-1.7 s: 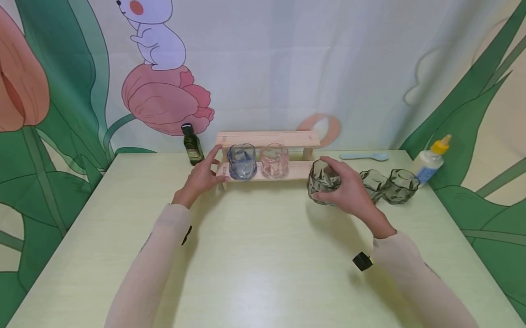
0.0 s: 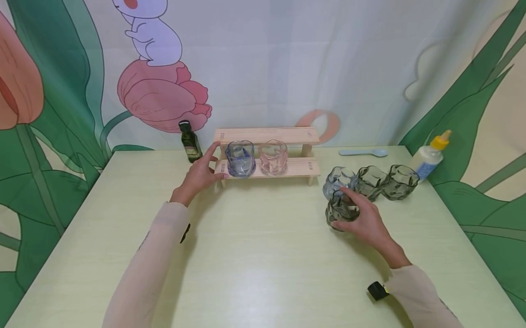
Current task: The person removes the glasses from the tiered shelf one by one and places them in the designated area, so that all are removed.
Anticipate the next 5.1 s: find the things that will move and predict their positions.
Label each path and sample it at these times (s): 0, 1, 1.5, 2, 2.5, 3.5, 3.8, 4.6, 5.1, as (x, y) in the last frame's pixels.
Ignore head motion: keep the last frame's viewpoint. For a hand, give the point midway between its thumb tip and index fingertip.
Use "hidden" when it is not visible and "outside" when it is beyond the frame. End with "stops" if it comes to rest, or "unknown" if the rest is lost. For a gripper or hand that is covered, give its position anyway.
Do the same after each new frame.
right hand: (330, 202) (333, 200) (337, 188) (313, 169) (290, 159) (271, 154) (269, 156) (270, 158) (279, 157)

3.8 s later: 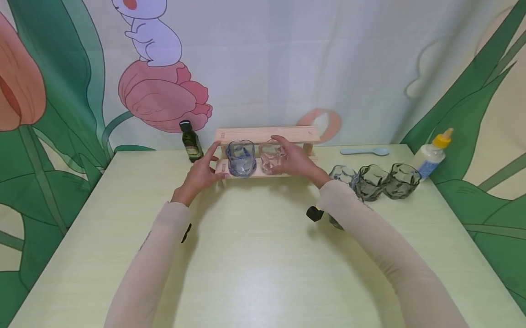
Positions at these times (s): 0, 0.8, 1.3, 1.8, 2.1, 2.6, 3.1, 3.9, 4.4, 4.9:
pink faceted glass: (274, 159) (276, 160) (284, 158) (299, 159) (311, 160) (338, 167) (365, 178) (388, 197) (385, 206) (381, 206)
right hand: (269, 155) (271, 157) (280, 156) (293, 155) (303, 156) (327, 162) (354, 173) (375, 191) (371, 198) (366, 199)

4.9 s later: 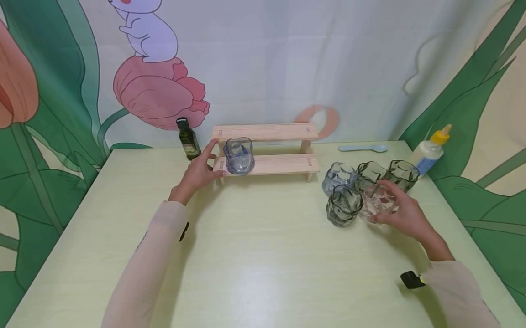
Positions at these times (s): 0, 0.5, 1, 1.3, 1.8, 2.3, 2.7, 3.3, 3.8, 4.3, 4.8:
right hand: (365, 196) (364, 198) (366, 194) (369, 182) (337, 158) (292, 153) (270, 152) (249, 154) (240, 154) stops

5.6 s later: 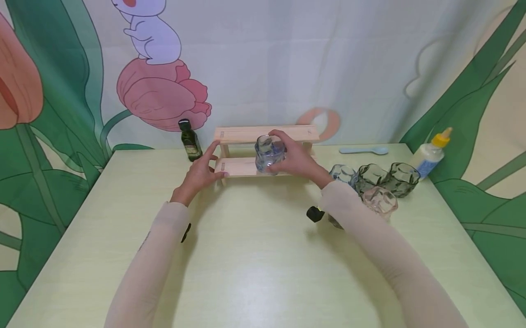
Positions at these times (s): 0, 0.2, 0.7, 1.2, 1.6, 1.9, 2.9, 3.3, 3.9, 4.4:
blue faceted glass: (270, 153) (285, 153) (317, 155) (351, 163) (375, 170) (394, 177) (425, 199) (423, 203) (414, 207) (412, 207)
right hand: (267, 153) (281, 152) (310, 154) (341, 160) (364, 166) (382, 172) (410, 190) (408, 196) (399, 200) (398, 199)

